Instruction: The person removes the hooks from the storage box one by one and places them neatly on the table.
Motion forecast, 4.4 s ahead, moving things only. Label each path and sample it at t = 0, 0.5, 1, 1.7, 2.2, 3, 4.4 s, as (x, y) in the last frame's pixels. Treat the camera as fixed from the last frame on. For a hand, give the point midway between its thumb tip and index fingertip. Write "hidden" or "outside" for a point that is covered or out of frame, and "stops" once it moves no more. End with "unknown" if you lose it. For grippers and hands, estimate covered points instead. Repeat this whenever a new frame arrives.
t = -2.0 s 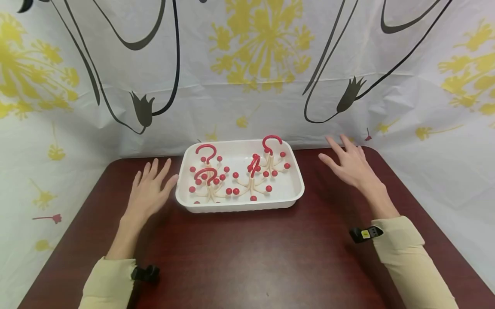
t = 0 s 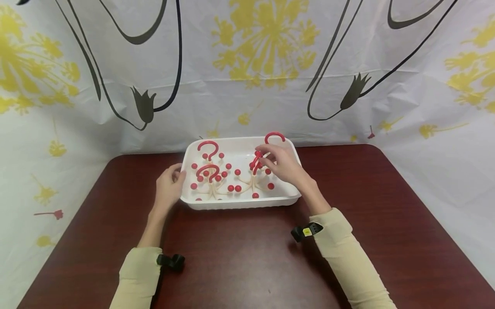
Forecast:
red and beige multi-prong hook: (254, 178) (254, 177) (259, 169) (283, 162) (302, 156) (320, 150) (319, 153)
right hand: (262, 158) (262, 160) (270, 150) (298, 142) (320, 135) (341, 129) (338, 135)

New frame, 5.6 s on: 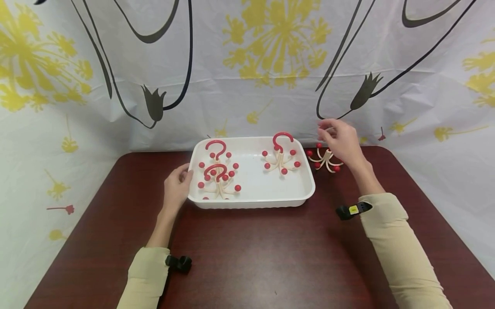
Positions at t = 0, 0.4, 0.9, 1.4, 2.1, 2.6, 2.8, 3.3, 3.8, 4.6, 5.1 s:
red and beige multi-prong hook: (280, 155) (280, 155) (280, 156) (279, 156) (282, 149) (299, 147) (308, 145) (331, 142) (356, 141) (375, 149) (367, 155)
right hand: (323, 127) (307, 130) (293, 136) (292, 139) (300, 129) (321, 124) (332, 122) (362, 118) (392, 117) (406, 129) (394, 137)

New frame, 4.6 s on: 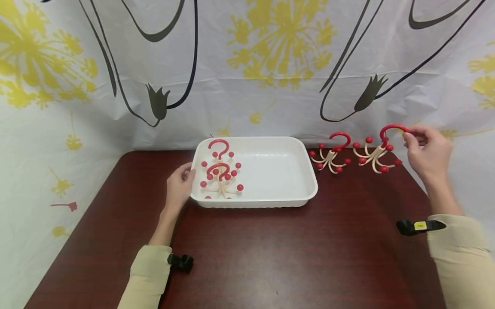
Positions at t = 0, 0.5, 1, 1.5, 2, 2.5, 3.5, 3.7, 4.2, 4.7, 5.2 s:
red and beige multi-prong hook: (379, 151) (371, 157) (364, 159) stops
right hand: (411, 131) (399, 139) (390, 143) (390, 144) (390, 135) (375, 130) (321, 131) (311, 132) (286, 139) (260, 147) (235, 161)

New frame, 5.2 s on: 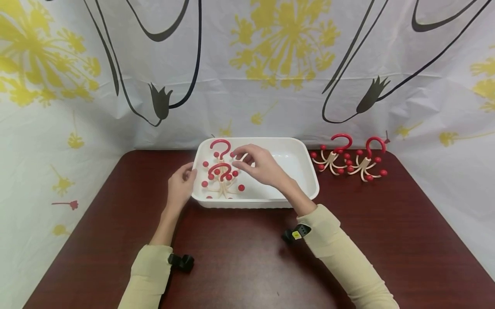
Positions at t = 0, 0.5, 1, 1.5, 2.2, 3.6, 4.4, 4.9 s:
red and beige multi-prong hook: (224, 184) (223, 184) (225, 182) (225, 175) (249, 165) (311, 157) (352, 164) (374, 169)
right hand: (237, 161) (229, 169) (231, 167) (235, 157) (263, 143) (336, 135) (381, 144) (407, 150)

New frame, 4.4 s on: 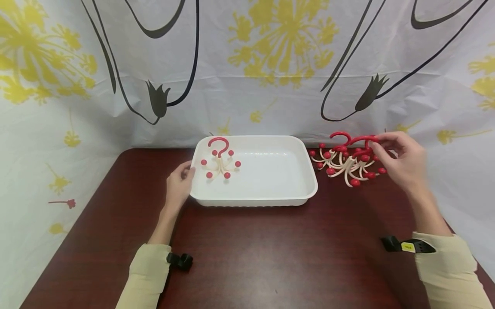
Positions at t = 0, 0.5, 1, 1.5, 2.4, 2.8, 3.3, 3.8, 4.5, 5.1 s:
red and beige multi-prong hook: (350, 162) (372, 167) (384, 176) (386, 183) (382, 186) stops
right hand: (379, 142) (406, 148) (418, 157) (415, 166) (411, 170) (414, 165) (413, 154) (392, 147) (344, 146) (309, 143)

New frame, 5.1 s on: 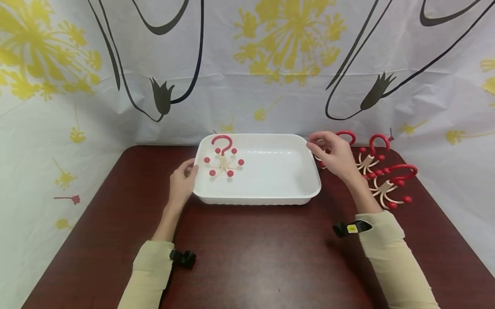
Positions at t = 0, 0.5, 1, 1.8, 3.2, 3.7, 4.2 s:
red and beige multi-prong hook: (224, 159) (224, 159) (224, 159) (223, 159) (242, 150) (257, 147) (276, 148)
right hand: (313, 142) (286, 140) (262, 140) (234, 141) (253, 132) (271, 128) (290, 129)

